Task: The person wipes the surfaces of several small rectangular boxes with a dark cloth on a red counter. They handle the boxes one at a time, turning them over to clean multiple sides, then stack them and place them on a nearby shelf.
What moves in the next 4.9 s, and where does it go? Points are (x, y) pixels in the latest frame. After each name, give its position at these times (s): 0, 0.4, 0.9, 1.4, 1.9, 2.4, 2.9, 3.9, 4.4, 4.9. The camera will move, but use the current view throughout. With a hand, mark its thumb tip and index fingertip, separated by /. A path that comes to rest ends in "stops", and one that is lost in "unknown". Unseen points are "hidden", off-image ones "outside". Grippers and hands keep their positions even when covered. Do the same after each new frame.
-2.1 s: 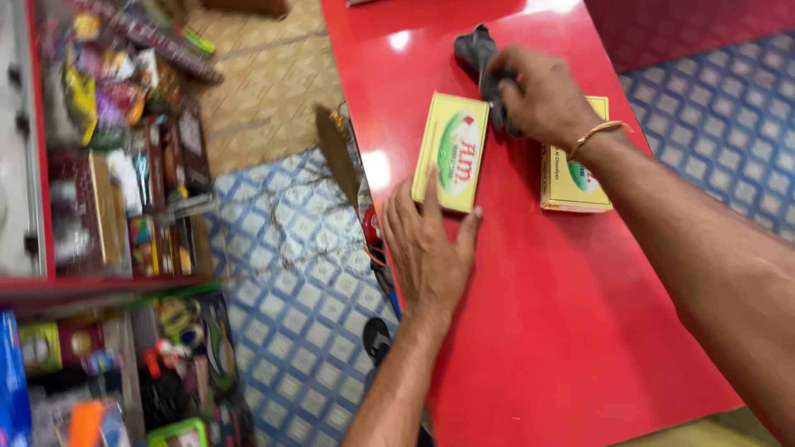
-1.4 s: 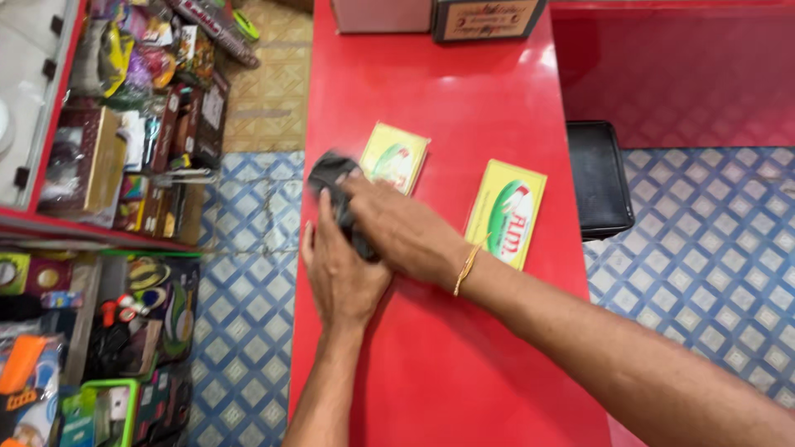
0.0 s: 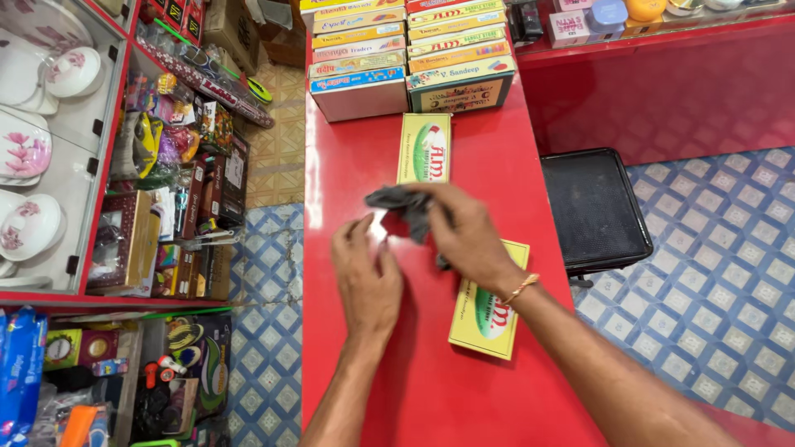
dark grey cloth: (407, 209) (441, 192) (377, 179) (394, 145) (438, 211) (527, 256) (481, 162) (483, 137) (402, 180) (391, 182)
yellow A.M. box: (425, 151) (410, 160) (374, 235) (370, 222) (349, 223) (505, 305) (511, 249) stops
cream floral V. Sandeep box: (461, 84) (461, 84) (461, 84) (461, 84) (461, 84) (461, 84) (461, 84) (402, 199) (381, 252) (380, 254)
left hand: (385, 247)/(368, 212) (430, 214)/(399, 176) (407, 268)/(368, 233) (378, 260)/(362, 237) (363, 258)/(359, 247) (479, 349)/(490, 295) (457, 246)/(459, 229) (406, 237)/(377, 211) (402, 299)/(324, 266) (402, 298)/(322, 262)
right hand: (433, 207)/(412, 188) (455, 198)/(442, 170) (400, 233)/(369, 209) (410, 183)/(385, 147) (458, 226)/(441, 183) (544, 283)/(540, 239) (505, 205)/(487, 166) (507, 192)/(502, 127) (403, 240)/(397, 201) (391, 234)/(385, 189)

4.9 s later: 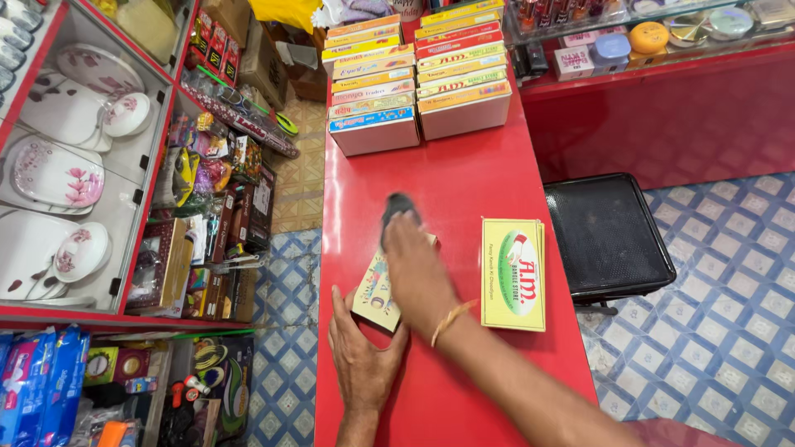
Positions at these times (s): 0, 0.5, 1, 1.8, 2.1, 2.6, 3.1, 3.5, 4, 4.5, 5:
dark grey cloth: (399, 214) (368, 265) (368, 239) (372, 248) (366, 255) (301, 313) (361, 264) (391, 274) (469, 211) (501, 246) (414, 171)
cream floral V. Sandeep box: (389, 283) (399, 272) (390, 298) (385, 311) (361, 313) (362, 273) (317, 285) (311, 279) (419, 284) (499, 285) (504, 277)
left hand: (410, 325)/(333, 290) (413, 331)/(349, 289) (411, 332)/(381, 302) (385, 346)/(373, 288) (347, 297)/(342, 275) (366, 296)/(353, 275) (303, 276)/(299, 252) (294, 279)/(288, 259) (383, 304)/(377, 281) (500, 312)/(468, 304) (405, 171)/(391, 121)
right hand: (399, 263)/(393, 220) (382, 327)/(368, 275) (388, 271)/(369, 241) (378, 289)/(384, 245) (393, 286)/(385, 256) (374, 331)/(325, 294) (400, 283)/(375, 245) (376, 283)/(376, 251) (470, 230)/(468, 199) (524, 296)/(512, 250) (439, 213)/(424, 173)

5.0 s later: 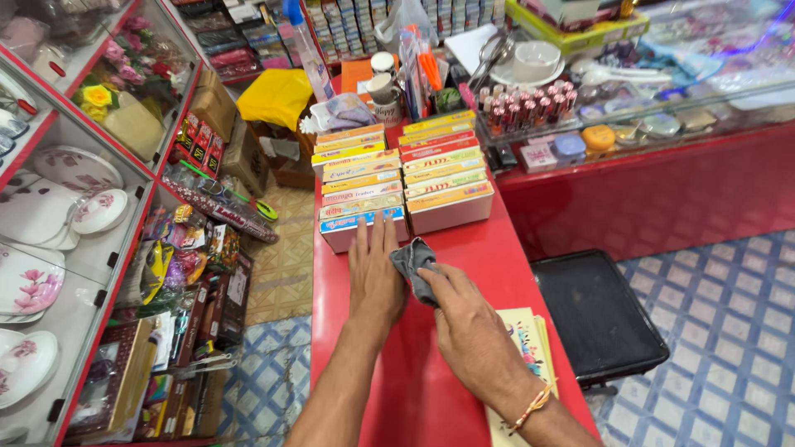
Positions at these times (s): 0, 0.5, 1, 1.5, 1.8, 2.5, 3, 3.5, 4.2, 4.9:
dark grey cloth: (416, 268) (451, 244) (362, 354) (317, 438) (374, 367) (364, 364) (341, 383) (372, 374) (359, 403) outside
yellow and blue box: (363, 228) (378, 254) (360, 384) (366, 428) outside outside (358, 439) outside (386, 443) (383, 418)
left hand: (401, 262)/(387, 216) (372, 286)/(359, 229) (375, 419)/(334, 372) outside outside outside/(362, 439) outside/(356, 440) outside/(339, 433) outside/(331, 430) outside/(360, 437)
right hand: (443, 309)/(426, 270) (468, 279)/(458, 238) (389, 398)/(358, 363) outside/(332, 445) (381, 419)/(371, 378) (380, 395)/(366, 355) (366, 438)/(337, 401) (398, 415)/(376, 376) (395, 444)/(363, 410) outside

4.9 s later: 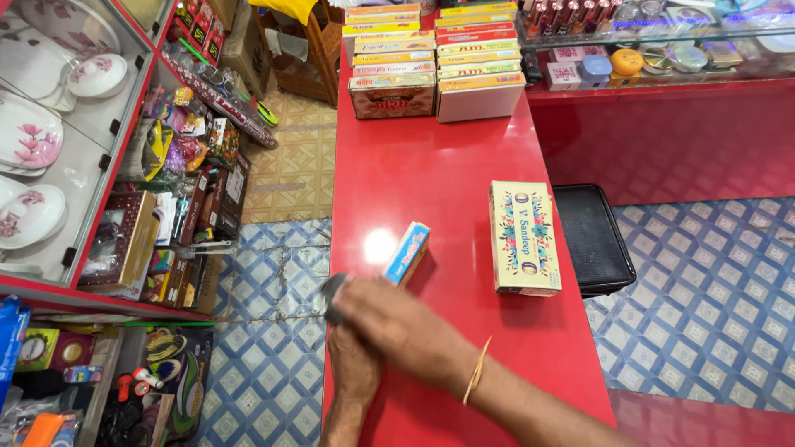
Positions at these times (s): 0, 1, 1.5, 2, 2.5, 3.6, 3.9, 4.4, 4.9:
dark grey cloth: (335, 296) (398, 215) (421, 242) (416, 270) (416, 289) stops
cream floral V. Sandeep box: (525, 236) (525, 236) (525, 236) (525, 236) (525, 236) (512, 292) (505, 300) (251, 346) outside
yellow and blue box: (397, 267) (356, 228) (339, 237) (351, 232) (391, 238) (519, 233) (492, 243) (220, 317) outside
left hand: (380, 310)/(371, 287) (352, 258)/(333, 244) (349, 253)/(351, 244) (347, 244)/(356, 233) (372, 263)/(361, 254) (523, 233)/(511, 216) (489, 241)/(503, 247) (183, 353)/(252, 339) outside
right hand: (368, 310)/(345, 285) (400, 209)/(401, 173) (418, 264)/(427, 220) (413, 275)/(431, 244) (408, 247)/(442, 172) (561, 242)/(520, 238) (545, 267)/(523, 246) (295, 332)/(304, 280) outside

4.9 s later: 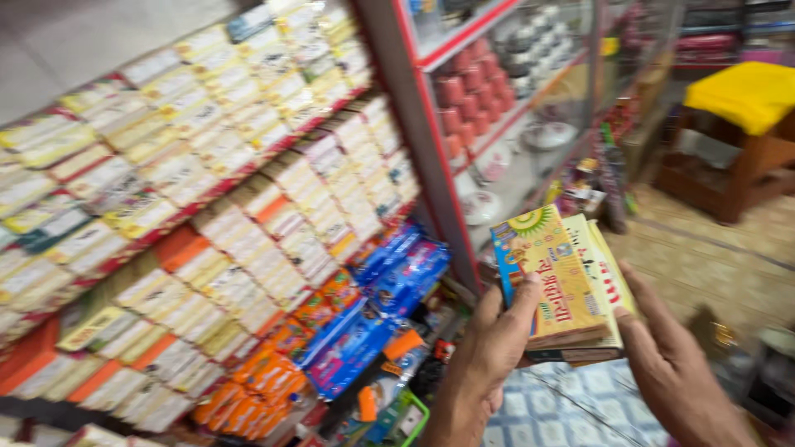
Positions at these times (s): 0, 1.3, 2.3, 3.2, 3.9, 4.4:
yellow A.M. box: (606, 279) (242, 40) (250, 53) (250, 53) hidden hidden
cream floral V. Sandeep box: (586, 283) (208, 108) (226, 96) (220, 56) hidden hidden
yellow and blue box: (549, 276) (190, 83) (210, 84) (199, 34) hidden hidden
left hand: (531, 279)/(547, 280) (172, 77)/(200, 92) (237, 102)/(191, 69) (239, 69)/(171, 35) (635, 112)/(626, 57) outside
right hand: (623, 314)/(622, 270) (248, 27)/(255, 13) (291, 128)/(279, 72) (256, 99)/(244, 39) (591, 135)/(599, 80) outside

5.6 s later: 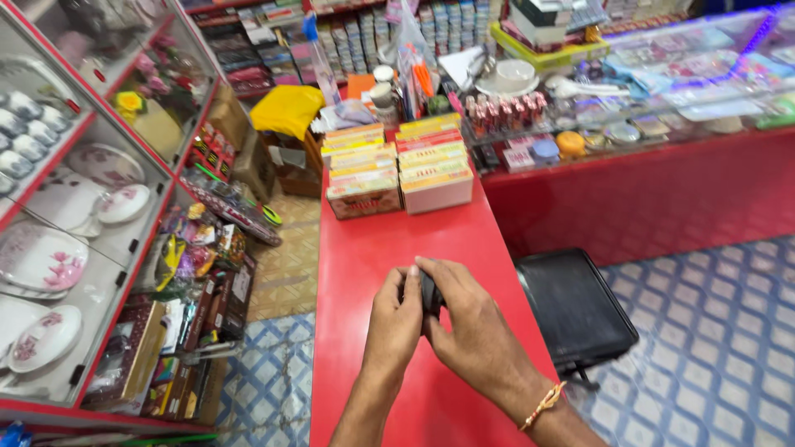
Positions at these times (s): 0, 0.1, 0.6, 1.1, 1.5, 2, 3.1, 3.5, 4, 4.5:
dark grey cloth: (427, 293) (434, 266) (433, 128) (431, 114) (437, 113) (429, 171) (480, 374) (484, 383) (439, 443) (511, 400)
cream Durga box: (437, 191) (437, 191) (428, 190) (419, 189) (411, 188) (404, 246) (444, 353) (464, 372) stops
row of yellow and red boxes: (431, 148) (431, 148) (431, 148) (431, 148) (425, 149) (421, 198) (438, 254) stops
left hand: (413, 271)/(426, 276) (419, 258)/(427, 262) (434, 137)/(423, 130) (435, 129)/(418, 112) (441, 118)/(422, 119) (443, 161)/(426, 165) (437, 382)/(409, 363) (467, 427)/(432, 386) (470, 431)/(401, 374) (473, 433)/(428, 382)
right hand: (427, 315)/(420, 258) (431, 293)/(423, 242) (433, 187)/(441, 149) (431, 175)/(433, 137) (433, 173)/(440, 140) (427, 230)/(436, 194) (489, 367)/(471, 352) (476, 378)/(469, 343) (457, 423)/(425, 391) (512, 396)/(489, 358)

